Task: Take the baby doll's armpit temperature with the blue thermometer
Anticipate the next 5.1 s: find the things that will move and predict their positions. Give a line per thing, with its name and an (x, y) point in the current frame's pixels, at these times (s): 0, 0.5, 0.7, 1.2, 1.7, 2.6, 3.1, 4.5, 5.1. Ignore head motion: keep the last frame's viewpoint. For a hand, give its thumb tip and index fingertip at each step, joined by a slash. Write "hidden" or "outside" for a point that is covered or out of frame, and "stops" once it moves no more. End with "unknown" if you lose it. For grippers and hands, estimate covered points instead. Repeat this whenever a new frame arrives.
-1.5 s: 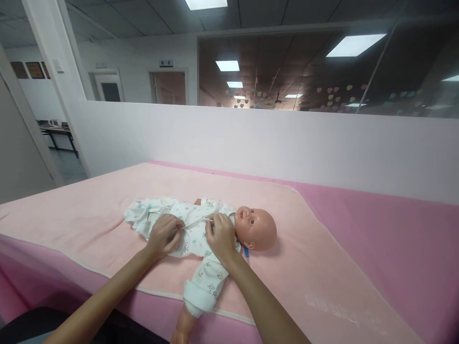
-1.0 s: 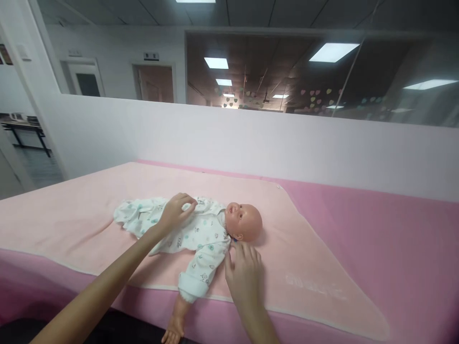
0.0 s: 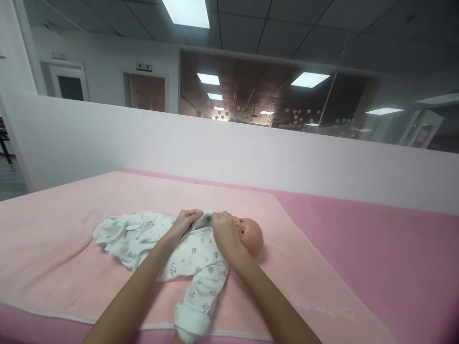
left hand: (204, 213)/(205, 218) (194, 195)/(195, 190) (202, 204)/(201, 203) (206, 216)/(198, 221) (209, 226)/(204, 213) stops
right hand: (221, 223)/(214, 227) (220, 221)/(216, 219) (230, 214)/(230, 211) (249, 215)/(245, 221) (256, 215)/(250, 216) (253, 218)/(248, 223) (254, 217)/(252, 210) (253, 217)/(248, 215) (253, 218)/(248, 223)

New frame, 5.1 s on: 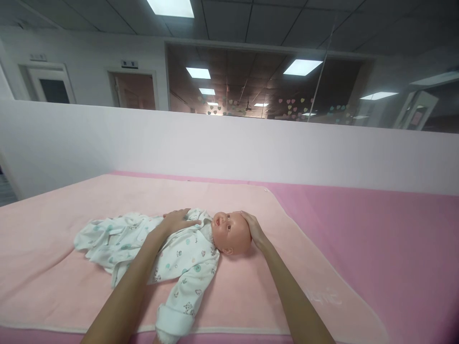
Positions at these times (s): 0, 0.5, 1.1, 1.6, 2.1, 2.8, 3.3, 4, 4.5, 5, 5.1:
right hand: (240, 211)/(236, 216) (242, 210)/(241, 206) (242, 210)/(241, 207) (242, 210)/(240, 205) (242, 210)/(238, 205) (241, 210)/(239, 205) (241, 210)/(239, 218) (240, 210)/(237, 215) (244, 207)/(236, 214) (248, 202)/(244, 204) (224, 206)/(223, 209)

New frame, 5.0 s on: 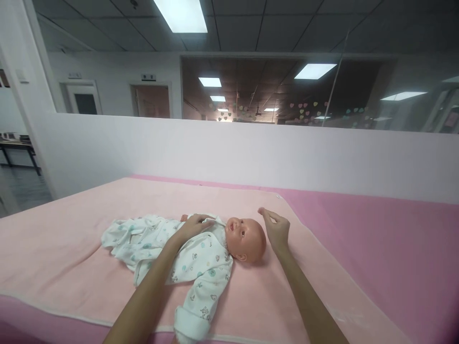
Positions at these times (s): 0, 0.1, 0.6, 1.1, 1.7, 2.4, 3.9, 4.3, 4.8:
blue-tipped thermometer: hidden hidden hidden (225, 205) (218, 199) (206, 206) hidden (234, 265) (234, 265)
left hand: (213, 222)/(216, 221) (211, 218)/(212, 224) (209, 218)/(210, 222) (211, 216)/(214, 215) (202, 212)/(203, 204) (186, 202)/(186, 202) (211, 223)/(214, 221) (211, 225)/(213, 223) (211, 229)/(213, 225)
right hand: (262, 209)/(258, 210) (238, 212)/(236, 215) (217, 223)/(216, 225) (243, 191)/(242, 201) (235, 191)/(233, 198) (224, 210)/(224, 213) (212, 239)/(207, 238) (213, 234)/(211, 232) (211, 233)/(211, 232)

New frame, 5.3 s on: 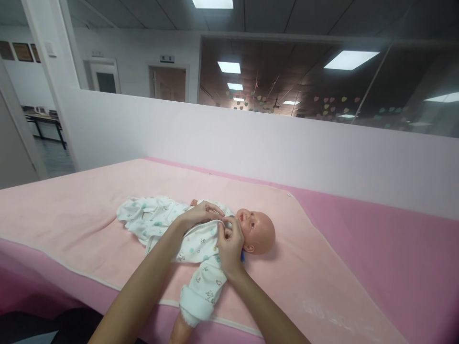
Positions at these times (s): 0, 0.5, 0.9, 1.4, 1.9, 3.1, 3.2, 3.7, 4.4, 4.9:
left hand: (222, 218)/(224, 215) (223, 220)/(228, 217) (224, 221)/(228, 219) (224, 217)/(227, 218) (221, 224)/(228, 217) (214, 221)/(226, 215) (214, 221)/(226, 215) (207, 212)/(212, 209) (201, 231)/(210, 221) (201, 229)/(209, 219)
right hand: (221, 223)/(221, 220) (222, 223)/(220, 221) (223, 223)/(220, 221) (223, 222)/(221, 219) (223, 223)/(221, 219) (223, 224)/(220, 220) (223, 224)/(220, 219) (210, 223)/(205, 215) (210, 224)/(204, 222) (209, 223)/(204, 223)

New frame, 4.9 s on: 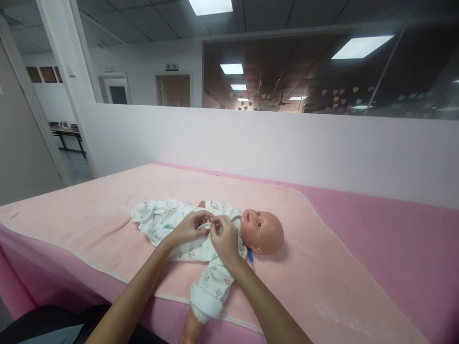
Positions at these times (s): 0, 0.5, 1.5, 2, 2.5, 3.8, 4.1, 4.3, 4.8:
left hand: (208, 229)/(216, 219) (207, 229)/(212, 222) (212, 228)/(213, 220) (208, 229)/(212, 214) (207, 222)/(210, 217) (200, 209)/(203, 209) (184, 204)/(188, 206) (186, 221)/(188, 220) (190, 230)/(194, 226)
right hand: (215, 224)/(211, 223) (213, 230)/(207, 223) (213, 225)/(209, 223) (214, 223)/(211, 223) (213, 223)/(211, 221) (197, 233)/(195, 225) (194, 225)/(194, 225) stops

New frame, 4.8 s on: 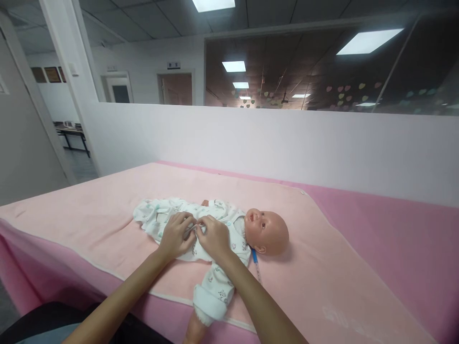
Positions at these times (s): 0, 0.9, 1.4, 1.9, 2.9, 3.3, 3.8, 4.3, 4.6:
blue-tipped thermometer: (257, 269) (257, 269) (257, 269) (257, 269) (257, 269) (257, 269) (287, 289) (270, 191) (267, 173)
left hand: (193, 230)/(197, 225) (193, 230)/(194, 228) (190, 231)/(194, 228) (189, 229)/(192, 229) (186, 223)/(190, 222) (193, 209)/(193, 196) (229, 207)/(227, 203) stops
right hand: (200, 225)/(198, 225) (199, 225)/(197, 225) (199, 225)/(198, 225) (199, 225)/(199, 225) (205, 226)/(202, 221) (253, 285)/(254, 267) (312, 277)/(320, 303) (290, 178)/(310, 193) (289, 161)/(303, 178)

